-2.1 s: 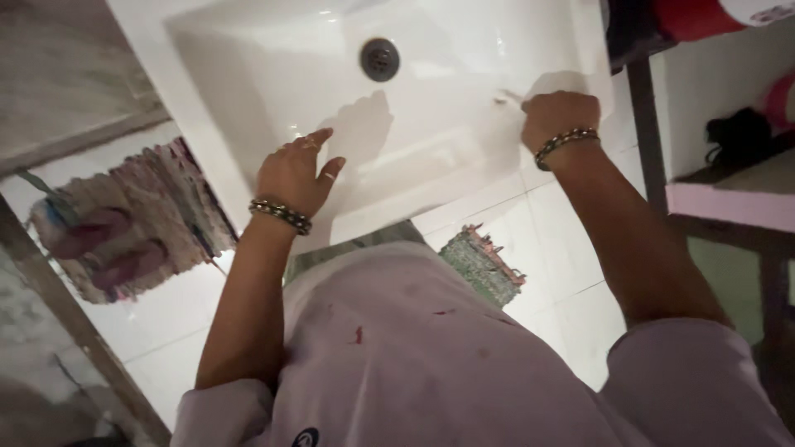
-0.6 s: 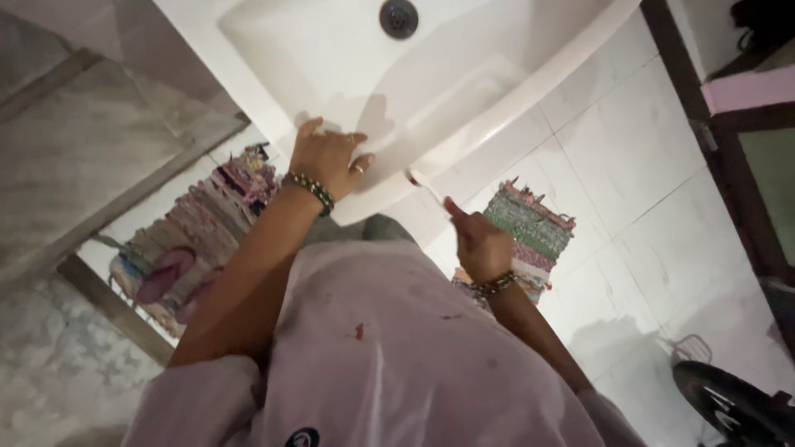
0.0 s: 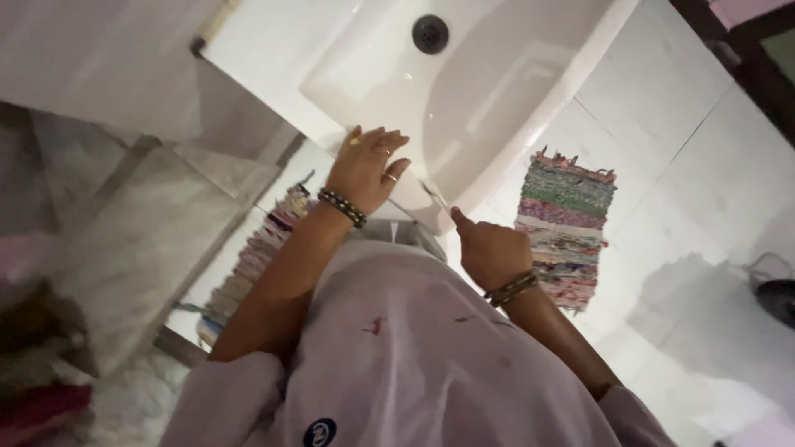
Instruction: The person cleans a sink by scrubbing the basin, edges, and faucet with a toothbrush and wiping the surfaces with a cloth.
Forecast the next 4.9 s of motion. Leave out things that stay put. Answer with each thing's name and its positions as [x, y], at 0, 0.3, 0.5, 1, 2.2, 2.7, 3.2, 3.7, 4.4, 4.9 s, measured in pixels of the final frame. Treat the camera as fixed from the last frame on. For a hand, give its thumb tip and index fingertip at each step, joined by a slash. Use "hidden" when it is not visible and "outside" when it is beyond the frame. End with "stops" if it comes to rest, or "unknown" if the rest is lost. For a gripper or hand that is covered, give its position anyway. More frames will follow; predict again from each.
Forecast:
white toothbrush: [442, 204] [444, 192] [459, 146] hidden [387, 45] [374, 73] outside [294, 44] [323, 49] [322, 90]
left hand: [406, 161]/[404, 140] [386, 153]/[387, 135] [380, 134]/[375, 120] [376, 120]/[370, 118] [380, 104]/[372, 102] [363, 101]/[363, 87] [281, 60]/[262, 22] [285, 62]/[263, 19] [227, 57]/[239, 16] [236, 63]/[250, 26]
right hand: [471, 226]/[462, 207] [461, 203]/[455, 198] [476, 164]/[476, 162] [485, 72]/[487, 56] [430, 69]/[405, 41] [399, 88]/[385, 79] [372, 5]/outside [326, 63]/[301, 38] [357, 77]/[339, 52] [364, 110]/[339, 84]

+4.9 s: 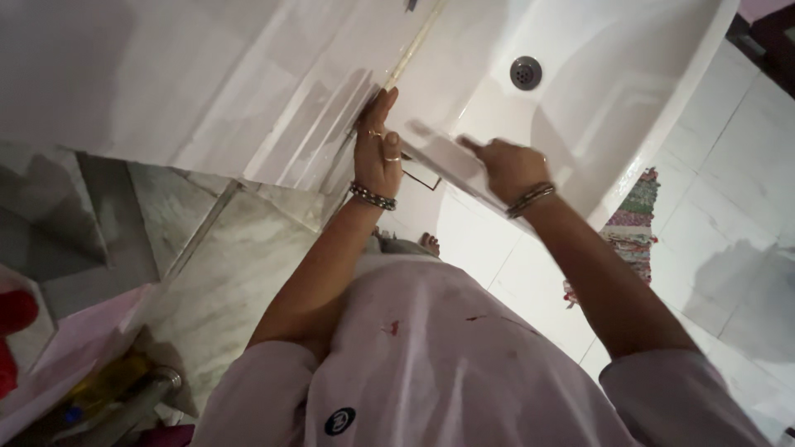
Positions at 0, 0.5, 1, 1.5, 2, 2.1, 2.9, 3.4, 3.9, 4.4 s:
white toothbrush: [447, 137] [496, 198] [578, 221] [545, 217] [566, 219] [563, 222] [568, 194] [633, 152] [620, 105] [685, 70]
left hand: [393, 135]/[392, 92] [445, 133]/[447, 111] [464, 138]/[461, 126] [478, 160]/[473, 138] [472, 160]/[469, 140] [470, 159]/[467, 141] [526, 180]/[523, 159] [559, 146]/[548, 120] [580, 136]/[567, 107] [618, 105]/[599, 90]
right hand: [493, 152]/[463, 129] [501, 233]/[501, 201] [553, 258]/[568, 226] [546, 258]/[562, 227] [551, 255]/[562, 221] [559, 260]/[567, 228] [595, 214]/[586, 197] [650, 179]/[640, 156] [666, 135]/[635, 110] [737, 47]/[727, 46]

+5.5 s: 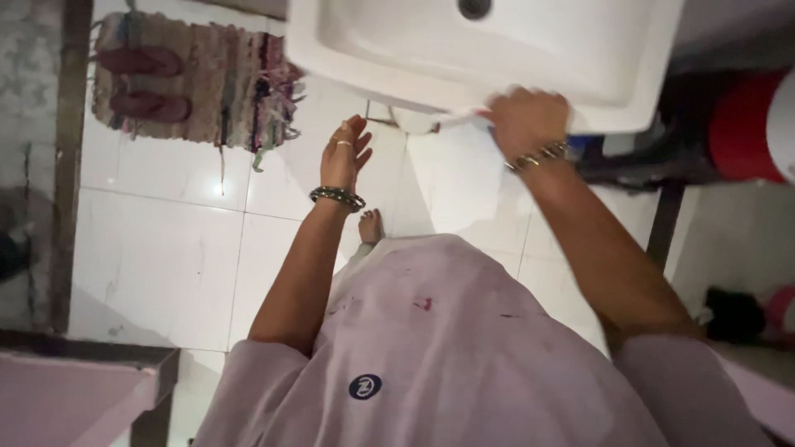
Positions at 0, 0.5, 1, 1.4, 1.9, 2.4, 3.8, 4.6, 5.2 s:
white toothbrush: [462, 119] [371, 117] [325, 110] [502, 149] [609, 171] [588, 160] [620, 99] [649, 51] [642, 52]
left hand: [345, 127]/[357, 121] [321, 119]/[343, 113] [307, 120]/[328, 113] [365, 112]/[341, 83] [445, 145]/[441, 100] [468, 157]/[467, 107] [600, 184]/[602, 144] [634, 180]/[623, 132] [636, 181]/[626, 132]
right hand: [480, 111]/[496, 115] [407, 121]/[407, 119] [356, 118]/[365, 122] [520, 159]/[516, 155] [600, 204]/[604, 191] [591, 191]/[595, 178] [610, 137]/[613, 115] [638, 81]/[645, 54] [637, 69]/[627, 67]

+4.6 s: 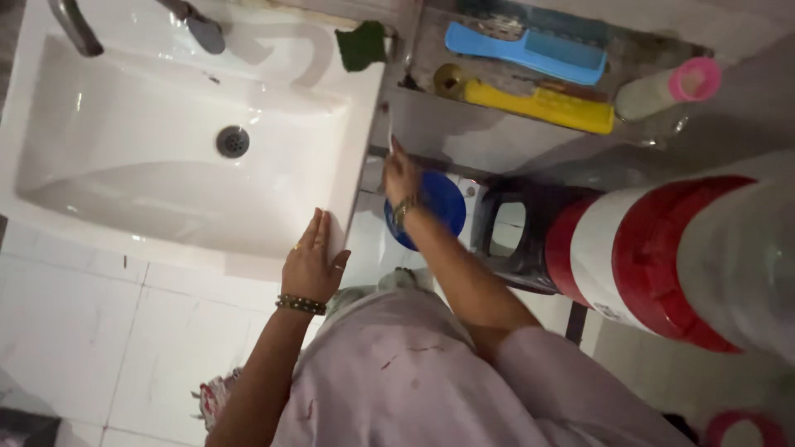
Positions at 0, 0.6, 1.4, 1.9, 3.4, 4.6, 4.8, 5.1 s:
white toothbrush: [391, 133] [398, 133] [381, 172] [391, 180] [289, 224] [271, 206] [226, 204] [292, 197]
left hand: [346, 251]/[322, 208] [353, 253]/[328, 207] [346, 249]/[322, 203] [335, 241]/[312, 198] [252, 224]/[231, 181] [200, 228]/[163, 190] [193, 229]/[157, 188] [186, 232]/[161, 188]
right hand: [388, 158]/[391, 135] [396, 147]/[393, 146] [381, 196]/[382, 168] [414, 202]/[402, 174] [321, 236]/[299, 216] [290, 243]/[281, 213] [249, 239]/[242, 209] [297, 216]/[304, 199]

